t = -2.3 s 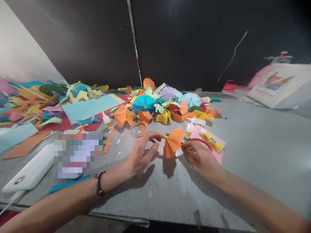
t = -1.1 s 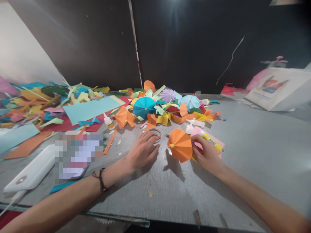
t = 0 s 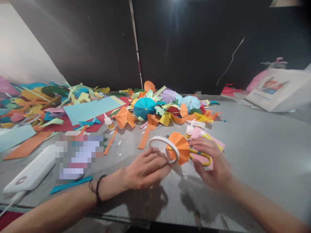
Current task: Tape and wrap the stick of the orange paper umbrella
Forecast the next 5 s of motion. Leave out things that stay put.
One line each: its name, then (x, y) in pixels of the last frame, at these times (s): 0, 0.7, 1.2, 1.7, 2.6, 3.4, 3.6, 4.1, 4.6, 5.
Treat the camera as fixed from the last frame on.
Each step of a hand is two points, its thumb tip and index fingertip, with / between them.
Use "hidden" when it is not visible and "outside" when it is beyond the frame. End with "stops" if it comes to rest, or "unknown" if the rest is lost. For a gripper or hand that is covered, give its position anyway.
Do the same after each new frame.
thin white tape roll: (164, 150) (171, 157) (172, 163) (166, 174) (170, 172) (168, 167) (166, 164) (165, 164) (173, 166) (174, 170)
left hand: (163, 171)/(173, 174) (166, 176)/(176, 157) (159, 156)/(160, 165) (164, 156)/(169, 165) (164, 163)/(168, 172) (176, 179)/(177, 185) (174, 175)/(173, 181) (174, 179)/(175, 181) (173, 186)/(172, 191) (173, 196)/(173, 202)
right hand: (193, 159)/(193, 148) (187, 173)/(179, 174) (188, 172)/(183, 170) (186, 180)/(179, 174) (191, 177)/(184, 178) (183, 181)/(174, 171) (183, 180)/(175, 172) (185, 177)/(173, 173) (185, 186)/(177, 188) (190, 186)/(179, 200)

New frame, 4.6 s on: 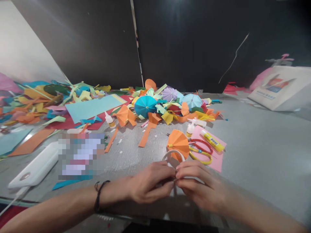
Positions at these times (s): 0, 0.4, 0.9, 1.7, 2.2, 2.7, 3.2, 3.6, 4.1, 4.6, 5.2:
orange paper umbrella: (178, 144) (178, 144) (178, 144) (178, 144) (178, 144) (131, 134) (153, 128) (168, 115) (177, 136) (172, 144) (172, 146)
thin white tape roll: (174, 164) (175, 168) (171, 161) (166, 151) (160, 150) (164, 157) (164, 160) (143, 131) (153, 139) stops
left hand: (174, 184)/(172, 189) (174, 194)/(173, 199) unknown
right hand: (185, 184)/(177, 186) (191, 184)/(179, 198) (192, 178)/(185, 178) (175, 155)/(166, 147) (141, 148)/(132, 126) (132, 143)/(128, 126) (154, 134)/(156, 118) (172, 117)/(178, 102) (185, 136)/(187, 122) (180, 146)/(181, 134) (192, 134)/(188, 137)

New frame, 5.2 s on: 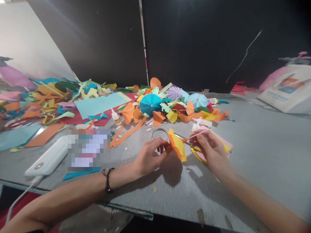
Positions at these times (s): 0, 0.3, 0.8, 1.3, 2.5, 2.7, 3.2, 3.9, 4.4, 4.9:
orange paper umbrella: (177, 145) (177, 145) (179, 148) (183, 144) (178, 198) (177, 201) (175, 199) (175, 193) (173, 195) (171, 203)
left hand: (170, 149)/(170, 149) (169, 147)/(170, 145) (170, 150)/(171, 148) (169, 147)/(168, 145) (181, 166)/(179, 168) (182, 170)/(177, 170) (182, 171)/(176, 169) (182, 167)/(174, 167) (181, 166)/(175, 169) (182, 167)/(177, 175)
right hand: (198, 134)/(194, 136) (195, 136)/(192, 138) (186, 145)/(188, 140) (191, 141)/(192, 138) (187, 157)/(185, 158) (185, 164)/(184, 164) (182, 167)/(182, 166) (180, 165)/(179, 163) (178, 165)/(179, 164) (178, 164)/(182, 169)

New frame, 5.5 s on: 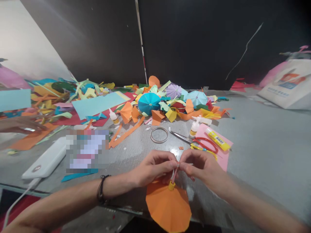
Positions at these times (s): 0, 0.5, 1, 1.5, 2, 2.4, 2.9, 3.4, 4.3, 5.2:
orange paper umbrella: (169, 205) (168, 203) (169, 209) (163, 209) (164, 205) (166, 207) (168, 207) (169, 206) (171, 205) (169, 203)
left hand: (179, 163)/(176, 174) (179, 160)/(175, 166) (179, 165)/(175, 169) (180, 163)/(175, 166) (181, 173)/(176, 169) (182, 172)/(176, 171) (182, 172)/(177, 174) (180, 169)/(177, 173) (180, 168)/(178, 174) (183, 174)/(176, 167)
right hand: (177, 165)/(182, 169) (177, 163)/(182, 165) (178, 169)/(179, 164) (178, 165)/(179, 165) (180, 161)/(181, 161) (180, 160)/(182, 166) (179, 162)/(181, 168) (179, 161)/(180, 167) (181, 161)/(180, 167) (181, 159)/(182, 166)

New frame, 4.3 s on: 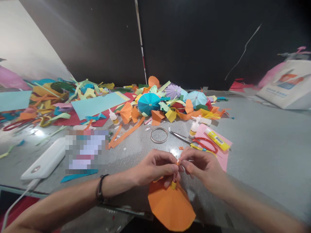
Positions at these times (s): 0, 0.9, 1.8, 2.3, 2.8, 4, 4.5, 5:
orange paper umbrella: (171, 205) (170, 202) (169, 186) (172, 149) (178, 141) (175, 142) stops
left hand: (180, 168)/(178, 174) (183, 174)/(176, 167) (174, 155)/(170, 155) (162, 132)/(158, 136) (169, 141)/(165, 140) (169, 146)/(167, 143) stops
right hand: (181, 161)/(180, 167) (181, 159)/(182, 165) (185, 144)/(192, 153) (182, 155)/(180, 158) (189, 140)/(188, 141) (189, 140)/(189, 141) (190, 139)/(189, 140) (191, 138)/(190, 139)

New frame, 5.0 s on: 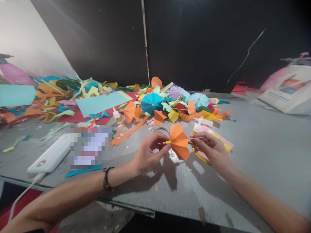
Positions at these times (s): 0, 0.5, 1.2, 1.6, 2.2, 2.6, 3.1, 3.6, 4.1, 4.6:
orange paper umbrella: (179, 142) (179, 142) (179, 142) (178, 140) (178, 141) (177, 141) (177, 141) (178, 143) (169, 131) (173, 138)
left hand: (171, 146)/(170, 143) (171, 145)/(170, 142) (172, 144)/(169, 145) (171, 142)/(168, 143) (171, 142)/(167, 146) (171, 141)/(166, 143) (172, 141)/(165, 144) (174, 144)/(166, 144) (166, 133)/(160, 137) (169, 138)/(162, 140)
right hand: (194, 138)/(193, 139) (195, 137)/(195, 139) (196, 137)/(196, 139) (195, 136)/(196, 138) (195, 137)/(196, 140) (195, 137)/(196, 140) (195, 137)/(196, 139) (195, 137)/(192, 140) (194, 139)/(194, 143) (190, 146)/(190, 146)

